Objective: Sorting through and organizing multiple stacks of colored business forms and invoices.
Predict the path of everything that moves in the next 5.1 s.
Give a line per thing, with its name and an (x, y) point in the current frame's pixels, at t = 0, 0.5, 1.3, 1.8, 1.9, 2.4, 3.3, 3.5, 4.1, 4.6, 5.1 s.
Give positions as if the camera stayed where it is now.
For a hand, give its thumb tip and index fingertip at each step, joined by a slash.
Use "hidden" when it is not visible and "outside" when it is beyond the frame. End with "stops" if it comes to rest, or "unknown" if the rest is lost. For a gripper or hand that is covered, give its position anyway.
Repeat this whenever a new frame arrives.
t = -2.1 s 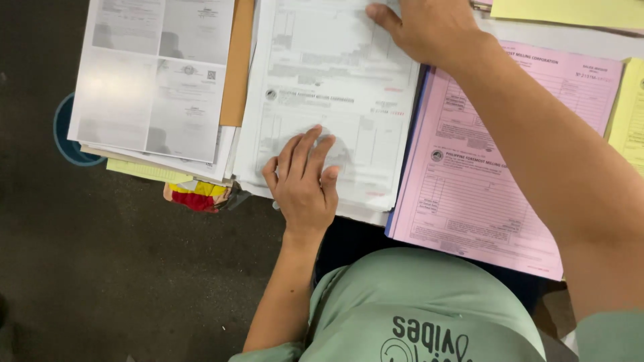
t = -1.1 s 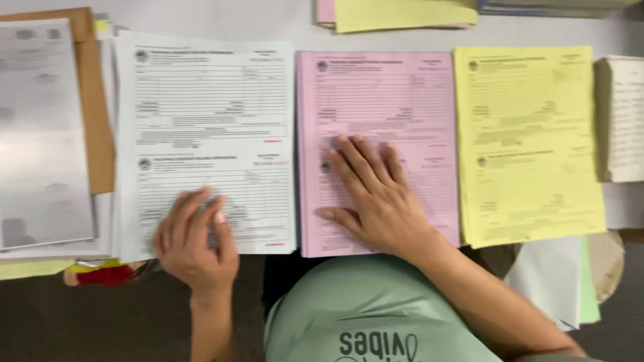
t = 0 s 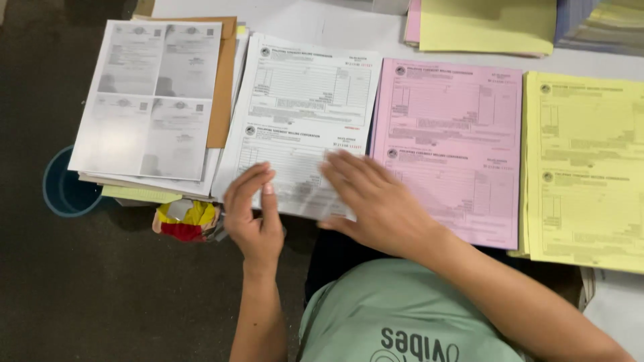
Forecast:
bundle of collated white, pink and yellow forms: hidden hidden hidden hidden hidden hidden (581, 190) (573, 187) outside (605, 166) (605, 165)
white invoice sheet: (300, 129) (327, 139) (399, 113) (458, 157) (454, 160) (449, 120) hidden hidden hidden hidden hidden
white invoice sheet: hidden hidden (359, 160) (318, 145) (314, 146) (327, 147) (428, 156) (430, 156) (476, 101) (518, 212) hidden
pink invoice sheet: (446, 151) (446, 151) (446, 151) (446, 151) (446, 151) (453, 163) hidden hidden hidden hidden hidden
pink invoice sheet: hidden hidden hidden hidden hidden (454, 219) (454, 219) (471, 214) (549, 114) hidden hidden
left hand: (274, 184)/(278, 175) (265, 208)/(263, 200) (336, 222)/(327, 194) (286, 215)/(287, 209) (283, 218)/(284, 211) (295, 197)/(281, 162) (417, 234)/(411, 226) (416, 231)/(406, 225) (464, 164)/(498, 127) (571, 266)/(575, 251) (593, 264)/(576, 253)
right hand: (326, 231)/(329, 168) (332, 182)/(330, 166) (467, 188)/(440, 173) (454, 251)/(451, 241) (453, 246)/(451, 239) (506, 200)/(510, 191) (593, 271)/(593, 264) (602, 266)/(602, 257) outside (636, 281)/(616, 229) (619, 274)/(620, 243)

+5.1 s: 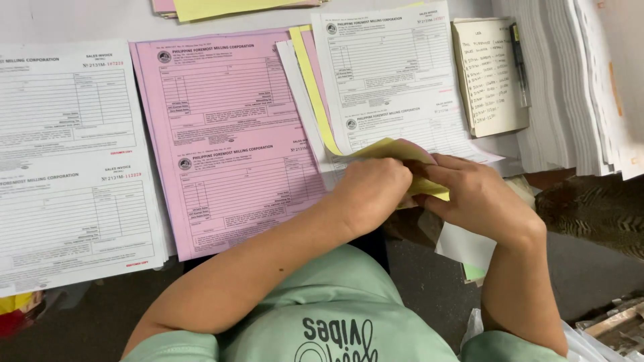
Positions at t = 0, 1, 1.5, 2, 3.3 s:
bundle of collated white, pink and yellow forms: (387, 101) hidden hidden hidden (412, 103)
white invoice sheet: (70, 166) (70, 166) (70, 166) (85, 204) (157, 144)
pink invoice sheet: (231, 146) (231, 146) (231, 146) (231, 146) (248, 180)

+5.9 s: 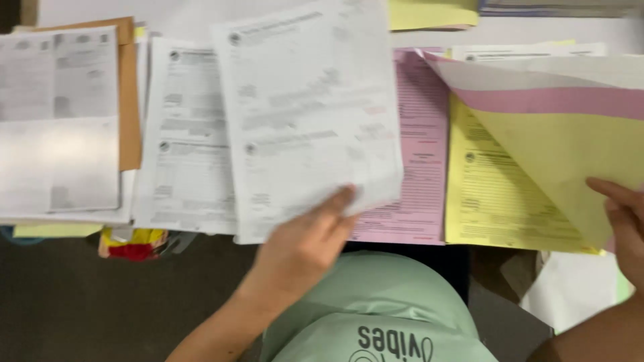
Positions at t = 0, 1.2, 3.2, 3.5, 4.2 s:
bundle of collated white, pink and yellow forms: (563, 131) outside hidden (556, 118) (567, 125)
white invoice sheet: (307, 126) (475, 112) hidden hidden hidden
white invoice sheet: (191, 139) (191, 139) (235, 126) (249, 95) (337, 156)
pink invoice sheet: (415, 161) (588, 127) hidden hidden hidden
left hand: (329, 224)/(346, 205) (499, 217)/(519, 198) (204, 211)/(202, 206) (255, 186)/(281, 155) (382, 235)/(379, 227)
right hand: (620, 203)/(598, 191) outside unknown

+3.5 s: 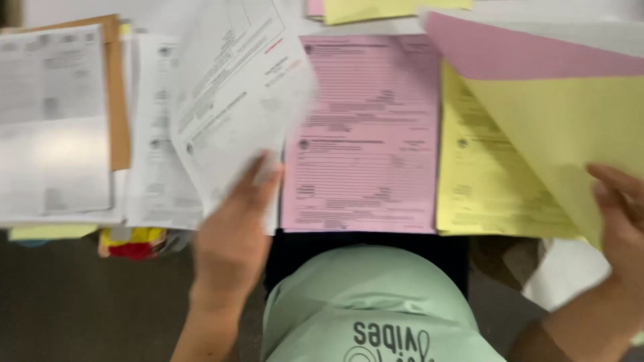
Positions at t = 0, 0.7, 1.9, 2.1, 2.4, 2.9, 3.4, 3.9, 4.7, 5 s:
bundle of collated white, pink and yellow forms: (558, 111) (569, 118) outside (642, 106) outside (498, 120) (512, 124) (533, 117) (566, 106) (554, 108)
white invoice sheet: (241, 106) (335, 161) (344, 138) (362, 106) (498, 105) (442, 191) hidden hidden hidden hidden
white invoice sheet: (161, 146) (161, 146) (161, 146) (161, 146) (161, 146) (161, 146) (161, 146) (195, 143) (350, 144) (345, 147)
pink invoice sheet: (362, 136) (362, 136) (422, 176) (411, 147) (408, 179) hidden hidden hidden hidden hidden
pink invoice sheet: hidden hidden hidden (351, 136) (351, 136) (351, 136) (351, 136) (351, 136) (351, 136) (399, 203)
left hand: (247, 199)/(271, 166) (382, 241)/(378, 233) (392, 219)/(410, 191) (372, 188)/(398, 164) (480, 202)/(505, 170) (503, 223)/(507, 218) (457, 227)/(465, 206) (212, 230)/(211, 221) (373, 237)/(374, 224) (370, 225)/(367, 220)
right hand: (605, 189)/(598, 183) (598, 187)/(597, 174) outside outside outside (553, 227)/(535, 188) (578, 211)/(582, 192) unknown

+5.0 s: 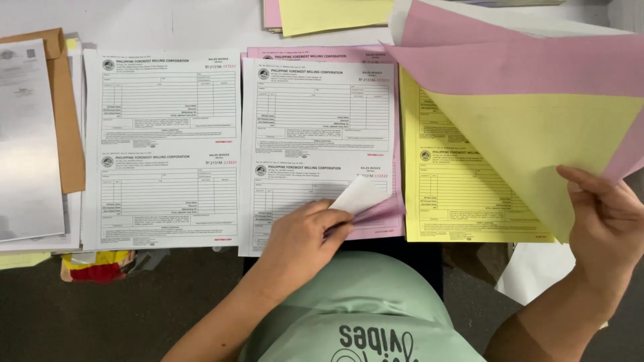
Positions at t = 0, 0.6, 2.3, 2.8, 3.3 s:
bundle of collated white, pink and yellow forms: (528, 106) (640, 72) hidden hidden (500, 112)
white invoice sheet: (318, 153) (413, 84) hidden hidden hidden
white invoice sheet: (163, 151) (163, 151) (169, 145) (165, 144) (222, 128)
pink invoice sheet: (377, 209) (435, 99) hidden hidden hidden
left hand: (349, 230)/(346, 225) (372, 172)/(401, 132) (209, 244)/(204, 221) (199, 243)/(190, 236) (266, 214)/(277, 193)
right hand: (574, 179)/(565, 175) outside unknown

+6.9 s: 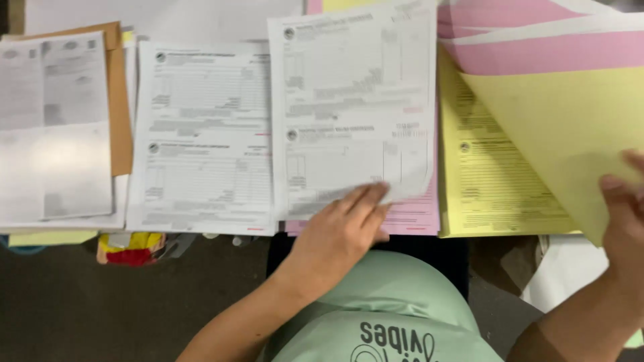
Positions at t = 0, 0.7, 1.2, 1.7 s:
bundle of collated white, pink and yellow forms: hidden (556, 114) outside (504, 119)
white invoice sheet: (354, 116) (359, 142) (414, 99) (452, 188)
pink invoice sheet: (413, 213) (413, 213) (475, 102) hidden
left hand: (372, 224)/(377, 200) (366, 227)/(368, 222) (424, 186)/(454, 147) (504, 220)/(506, 209)

